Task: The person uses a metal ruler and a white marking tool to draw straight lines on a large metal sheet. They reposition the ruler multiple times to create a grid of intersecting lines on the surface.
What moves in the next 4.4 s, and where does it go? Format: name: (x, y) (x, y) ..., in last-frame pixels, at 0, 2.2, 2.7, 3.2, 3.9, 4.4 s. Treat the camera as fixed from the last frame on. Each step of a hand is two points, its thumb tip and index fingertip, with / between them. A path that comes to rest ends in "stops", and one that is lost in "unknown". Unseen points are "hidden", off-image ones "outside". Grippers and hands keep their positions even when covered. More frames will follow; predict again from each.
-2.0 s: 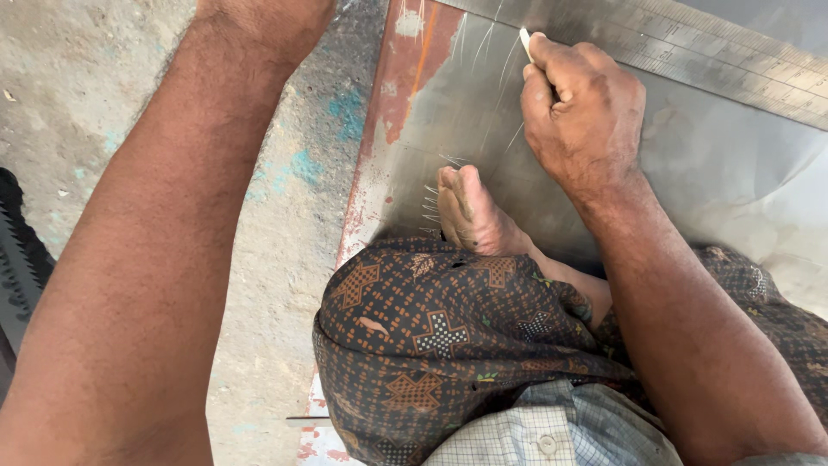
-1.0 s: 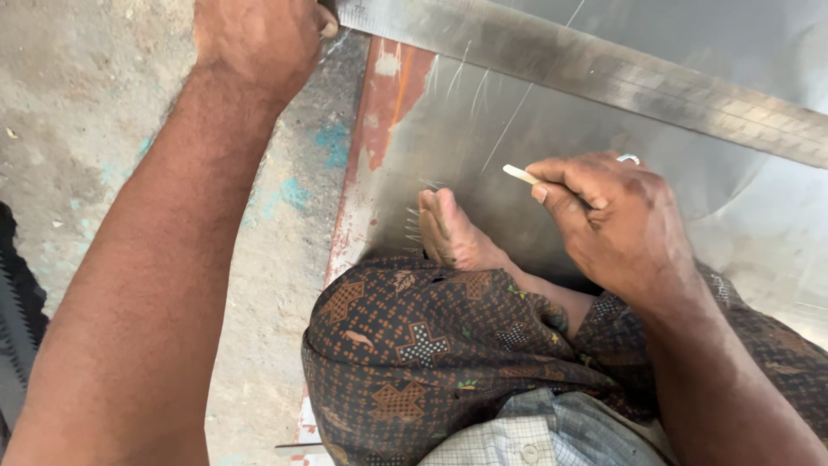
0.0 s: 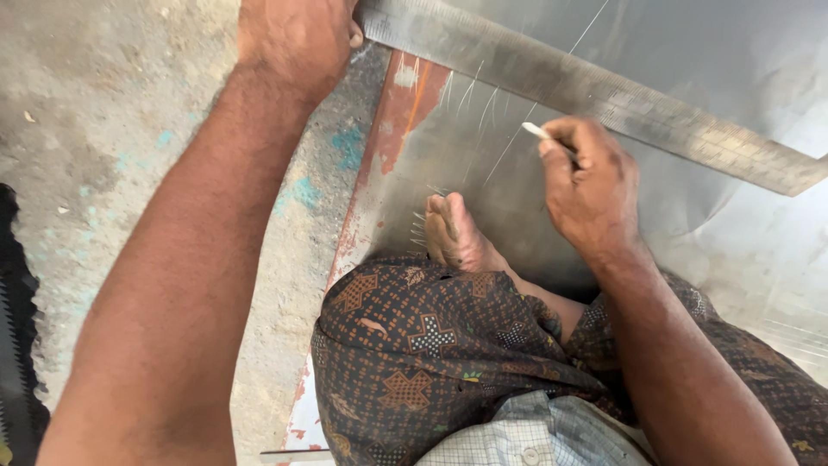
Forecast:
white chalk stick: (537, 132) (788, 417) hidden hidden hidden hidden
wide steel ruler: (589, 91) (723, 405) (712, 397) stops
right hand: (550, 143)/(551, 130) (751, 417)/(763, 399) unknown

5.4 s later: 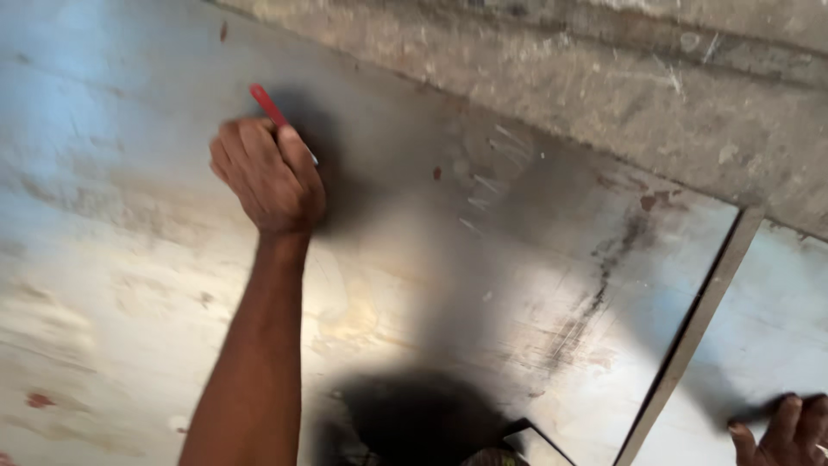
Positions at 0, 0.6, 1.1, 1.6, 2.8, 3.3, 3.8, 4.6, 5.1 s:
red marker pen: (273, 111) (289, 120) (214, 109) (138, 33) hidden (166, 46) (228, 109) (359, 242) hidden
long narrow metal strip: (673, 45) (673, 45) (673, 45) (673, 45) (244, 55) (205, 92) (220, 93) (356, 159) (356, 159)
left hand: (283, 131)/(279, 134) (300, 158)/(290, 157) (235, 147)/(230, 144) (153, 82)/(145, 81) (178, 69)/(183, 66) (197, 71)/(220, 75) (71, 13)/(86, 6) (353, 277)/(358, 294) unknown
right hand: (730, 397)/(804, 370) (538, 274)/(646, 212) (555, 298)/(656, 235) (552, 306)/(654, 247) (737, 231)/(749, 201) unknown

